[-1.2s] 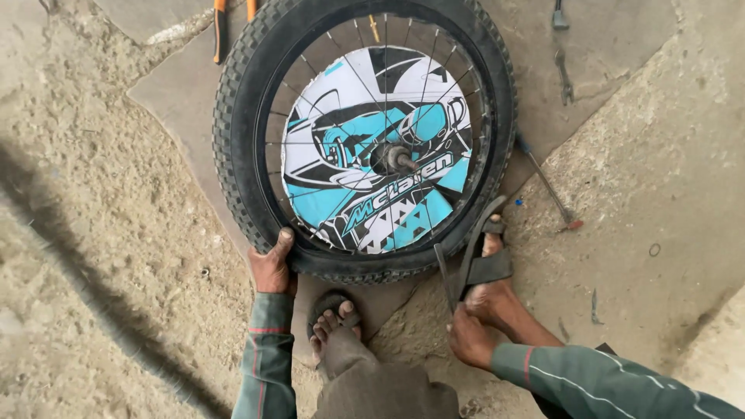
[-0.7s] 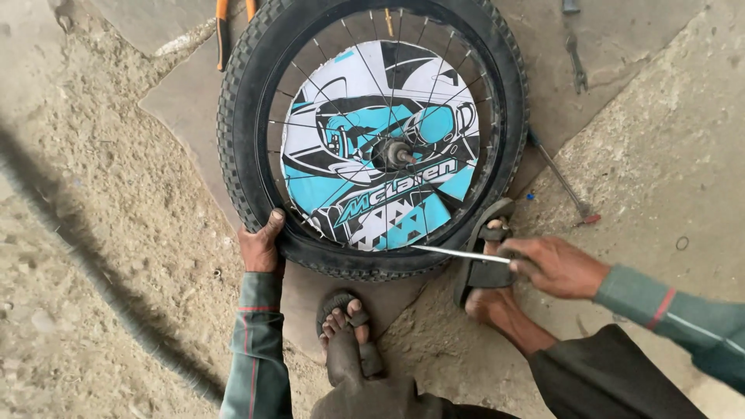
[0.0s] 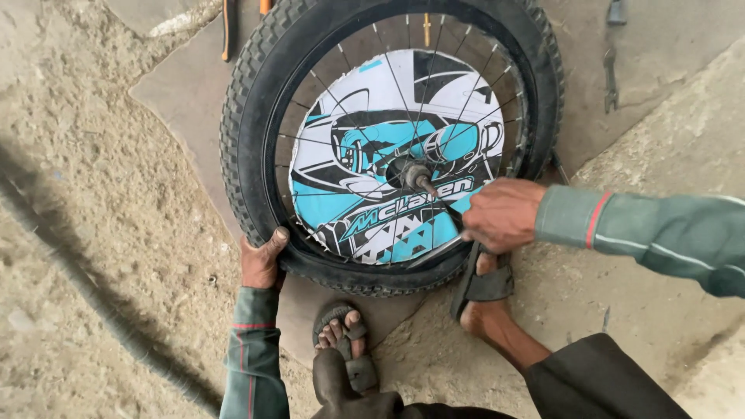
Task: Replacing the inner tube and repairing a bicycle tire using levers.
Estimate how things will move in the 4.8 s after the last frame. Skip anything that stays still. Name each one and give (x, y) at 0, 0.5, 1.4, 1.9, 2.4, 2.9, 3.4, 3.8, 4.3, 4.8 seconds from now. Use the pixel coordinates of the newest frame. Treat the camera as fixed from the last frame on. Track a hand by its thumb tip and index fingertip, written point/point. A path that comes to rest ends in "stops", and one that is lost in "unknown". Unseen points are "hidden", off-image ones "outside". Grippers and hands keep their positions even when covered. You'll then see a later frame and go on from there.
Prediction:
bicycle wheel with black tire and turquoise-white disc: (392, 137) (407, 126) (397, 134) (396, 149) (378, 137) (389, 137) (393, 129) (392, 134) (411, 147) (383, 151)
flat metal tire lever: (442, 248) (458, 266) (444, 262) (428, 314) (445, 286) (434, 244) (421, 236) (426, 274) (426, 301) (422, 262)
left hand: (284, 228)/(277, 209) (295, 225)/(283, 207) (288, 229)/(285, 208) (288, 232)/(285, 211) (277, 236)/(270, 219) (285, 235)/(277, 218) (288, 238)/(282, 219) (287, 236)/(282, 218) (302, 249)/(299, 232) (277, 251)/(272, 233)
right hand: (471, 241)/(491, 230) (492, 310)/(483, 278) (475, 269)/(483, 263) (431, 358)/(435, 350) (472, 321)/(473, 319) (470, 231)/(490, 216) (448, 228)/(467, 208) (465, 286)/(468, 282) (463, 340)/(465, 315) (457, 250)/(470, 250)

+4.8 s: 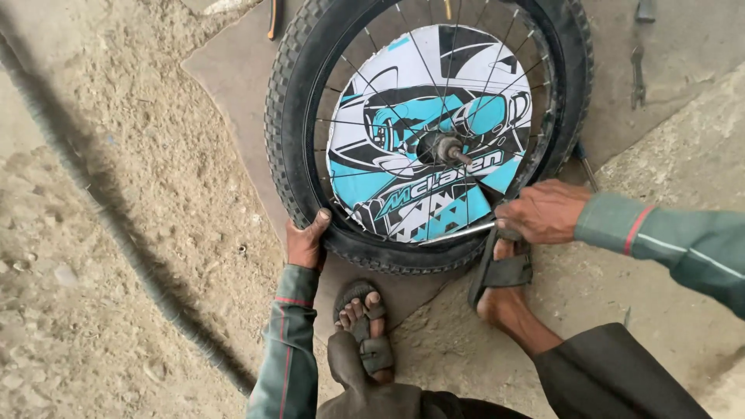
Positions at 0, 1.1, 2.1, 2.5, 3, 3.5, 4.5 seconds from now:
bicycle wheel with black tire and turquoise-white disc: (431, 121) (431, 118) (430, 115) (437, 108) (435, 100) (431, 107) (434, 142)
flat metal tire lever: (463, 232) (449, 290) (437, 235) (430, 213) (421, 261) (453, 259) (503, 214)
left hand: (325, 212)/(318, 198) (332, 209)/(329, 194) (318, 206)/(310, 192) (324, 208)/(316, 188) (327, 204)/(320, 189) (344, 217)/(328, 198) (333, 190)/(233, 184)
right hand: (501, 220)/(513, 222) (464, 319)/(465, 306) (480, 239)/(485, 236) (461, 202)/(487, 198) (450, 291)/(447, 286) (478, 292)/(492, 289) (488, 233)/(504, 214)

